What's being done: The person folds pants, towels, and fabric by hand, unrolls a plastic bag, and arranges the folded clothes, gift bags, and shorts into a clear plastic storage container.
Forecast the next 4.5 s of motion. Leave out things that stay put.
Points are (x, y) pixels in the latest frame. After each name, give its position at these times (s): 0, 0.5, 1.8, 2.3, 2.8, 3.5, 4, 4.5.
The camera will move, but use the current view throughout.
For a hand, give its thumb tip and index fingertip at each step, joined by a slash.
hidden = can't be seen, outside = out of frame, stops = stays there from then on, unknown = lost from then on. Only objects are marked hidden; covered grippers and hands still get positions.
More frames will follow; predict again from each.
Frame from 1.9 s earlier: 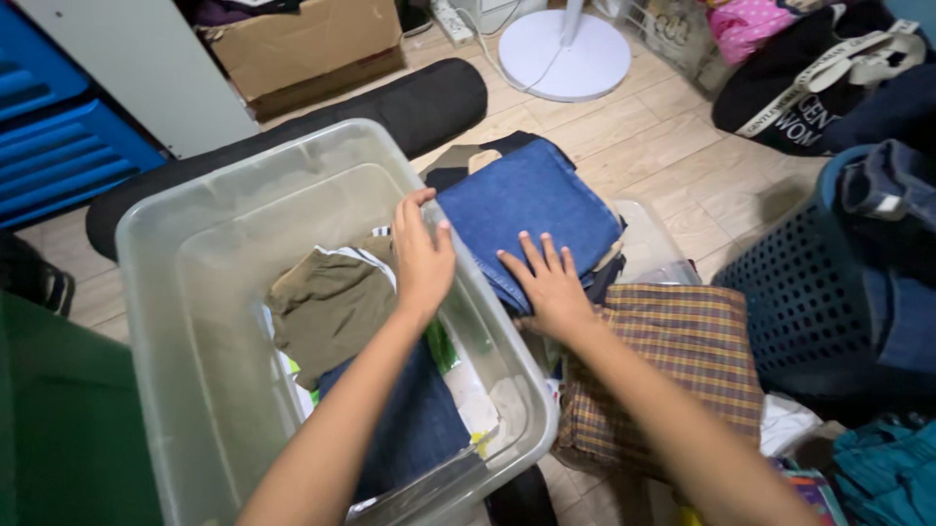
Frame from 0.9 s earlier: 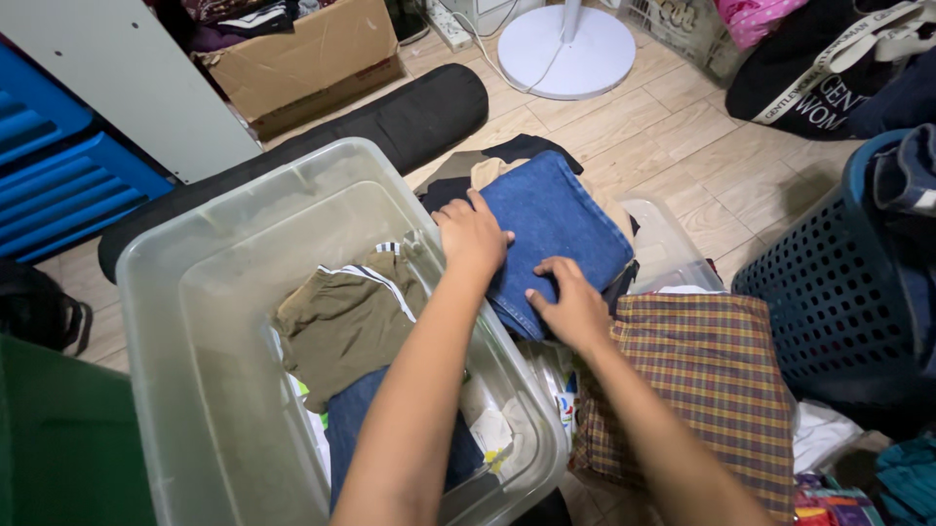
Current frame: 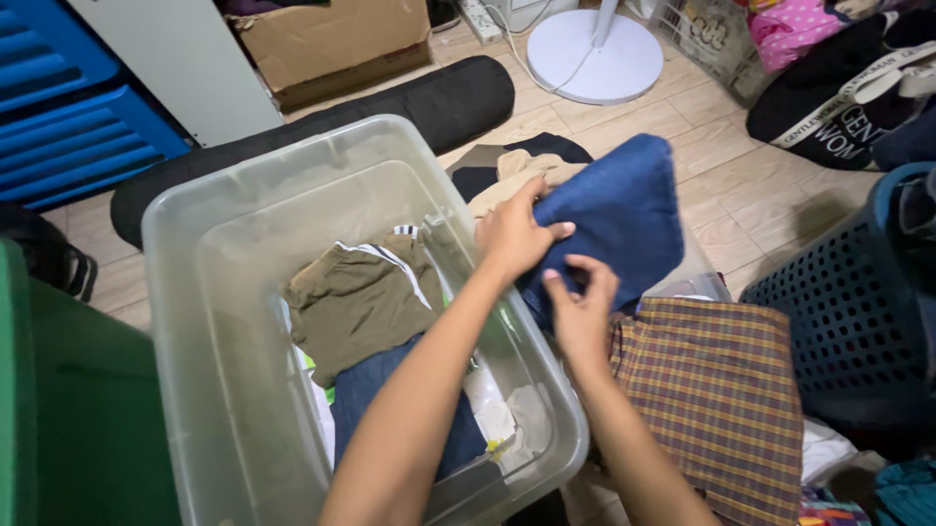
folded medium-blue jeans: (611, 226) (582, 126) (342, 294) (356, 296) (345, 286) (331, 300) (341, 293) (349, 292)
left hand: (571, 232)/(543, 197) (517, 159)/(484, 149) (316, 328)/(283, 336) (326, 314)/(290, 334) (308, 308)/(309, 305) (352, 354)/(297, 274) (353, 353)/(314, 266) (357, 356)/(319, 297)
right hand: (546, 280)/(566, 264) (626, 204)/(623, 193) (386, 277)/(413, 237) (384, 277)/(398, 286) (396, 293)/(390, 276) (373, 335)/(322, 267) (366, 343)/(340, 280) (362, 269)/(349, 242)

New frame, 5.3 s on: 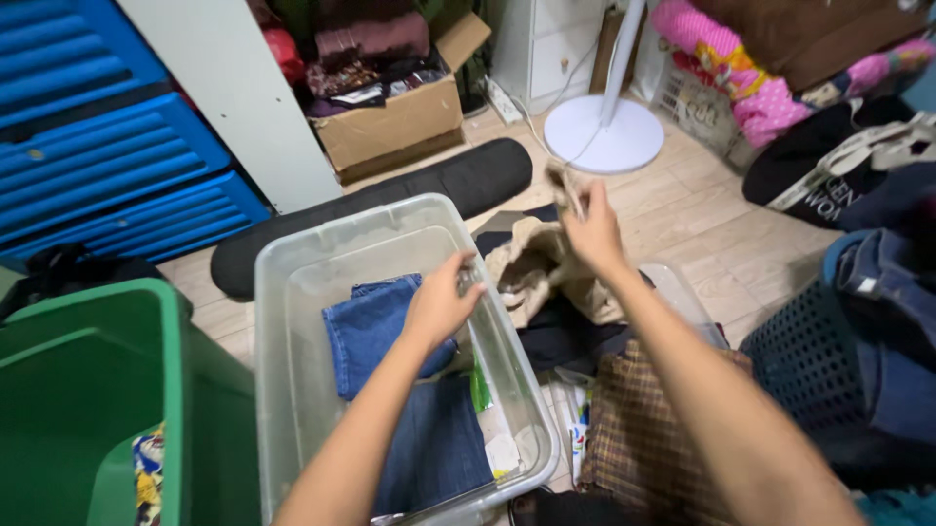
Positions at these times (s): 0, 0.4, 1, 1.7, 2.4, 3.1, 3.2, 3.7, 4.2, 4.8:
beige cargo shorts: (553, 266) (460, 219) (327, 421) (265, 390) (352, 428) (330, 396) (333, 391) (363, 390) (358, 421) (342, 394)
left hand: (486, 284)/(473, 249) (391, 122)/(400, 34) (178, 324)/(162, 278) (191, 423)/(161, 381) (173, 372)/(189, 370) (73, 281)/(82, 253) (67, 284)/(104, 255) (140, 322)/(157, 310) (302, 284)/(308, 253) (275, 280)/(282, 263)
right hand: (566, 210)/(582, 198) (415, 60)/outside (204, 286)/(230, 246) (258, 184)/(243, 168) (498, 245)/(476, 247) (446, 289)/(459, 257) (459, 268)/(466, 232) (522, 241)/(492, 226) (333, 260)/(328, 240) (391, 305)/(379, 267)

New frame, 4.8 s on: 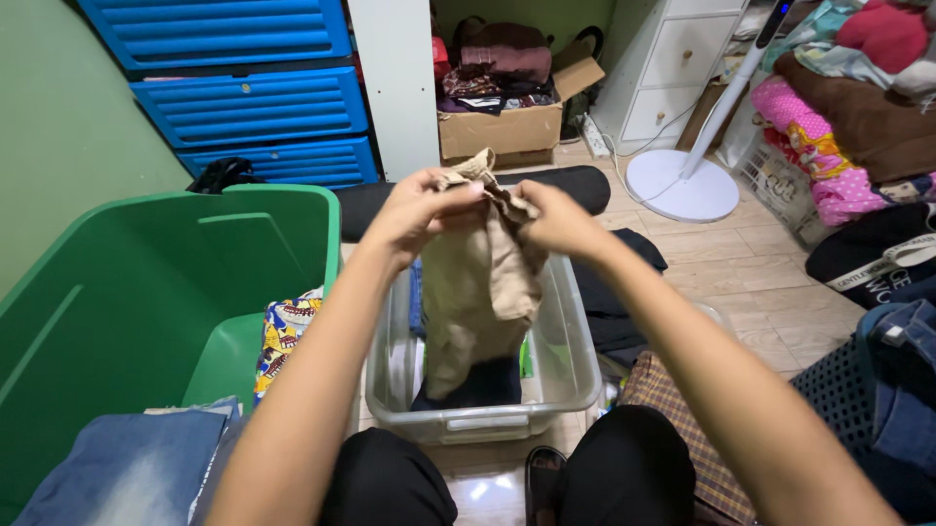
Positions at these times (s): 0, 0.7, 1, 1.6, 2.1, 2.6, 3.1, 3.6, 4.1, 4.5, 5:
beige cargo shorts: (477, 278) (485, 257) (499, 255) (471, 290) (473, 277) (475, 276) (495, 310) (489, 299) (483, 323) (474, 272) (451, 235)
left hand: (467, 186)/(464, 183) (463, 259)/(428, 187) (466, 301)/(468, 270) (418, 245)/(449, 247) (413, 265)/(441, 253) (417, 260)/(445, 246) (433, 283)/(424, 276) (430, 306)/(442, 274) (431, 348)/(435, 324) (428, 283)/(428, 275) (420, 302)/(422, 300)
right hand: (517, 234)/(510, 211) (530, 175)/(476, 163) (518, 175)/(502, 159) (542, 247)/(500, 276) (543, 252)/(501, 258) (527, 262)/(485, 274) (544, 264)/(557, 244) (541, 298)/(532, 278) (541, 345)/(540, 328) (536, 264)/(524, 246) (508, 321)/(489, 306)

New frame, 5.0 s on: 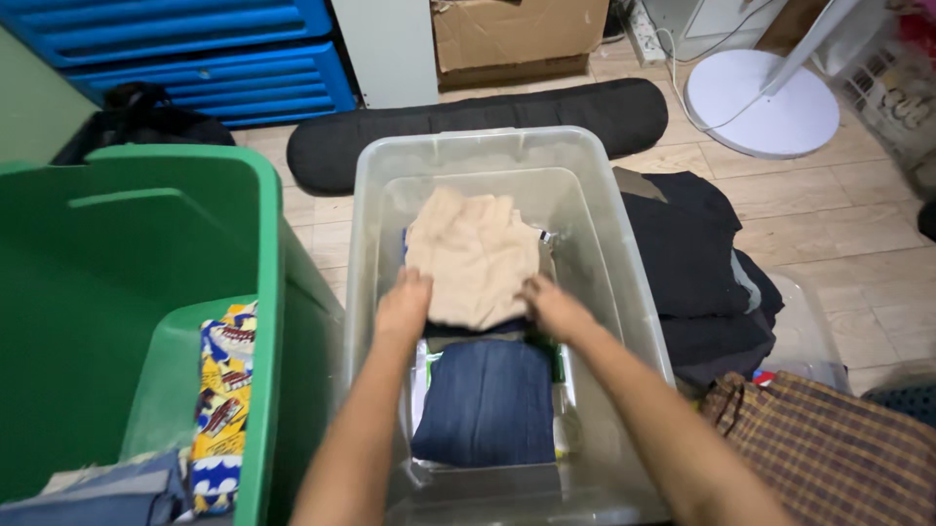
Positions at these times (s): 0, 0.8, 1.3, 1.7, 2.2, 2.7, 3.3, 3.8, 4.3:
beige cargo shorts: (471, 260) (468, 278) (424, 230) stops
folded dark-blue jeans: (486, 403) (486, 403) (489, 406) (490, 409) (497, 357) (475, 273) (469, 266) (489, 280) (477, 311)
left hand: (420, 292)/(423, 287) (455, 335)/(451, 268) (451, 395)/(433, 374) (466, 399)/(445, 388) (461, 306)/(464, 334) (444, 268)/(420, 222) (470, 322)/(452, 239) (475, 321)/(447, 241) (556, 269)/(541, 229)
right hand: (541, 316)/(515, 295) (488, 332)/(487, 294) (515, 386)/(553, 377) (509, 396)/(523, 405) (513, 331)/(507, 330) (506, 273)/(546, 238) (460, 291)/(474, 242) (507, 235)/(506, 199) (606, 310)/(615, 269)

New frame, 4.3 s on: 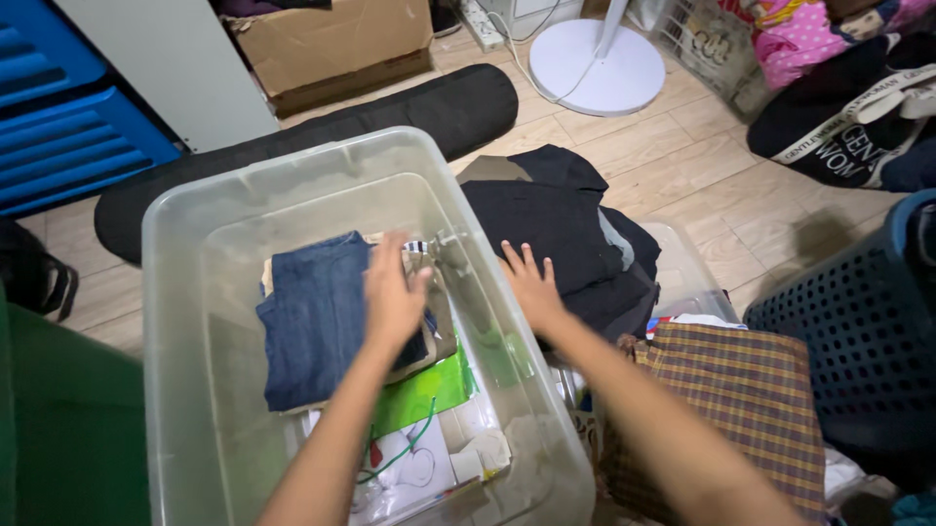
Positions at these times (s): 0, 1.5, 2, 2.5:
folded black pants: (553, 245) (289, 327) (320, 288) (317, 304)
left hand: (425, 277)/(398, 238) (221, 307)/(208, 267) (293, 343)/(300, 333) (323, 349)/(287, 250)
right hand: (497, 302)/(495, 257) (382, 232)/(357, 212) (415, 332)/(373, 335) (354, 332)/(313, 257)

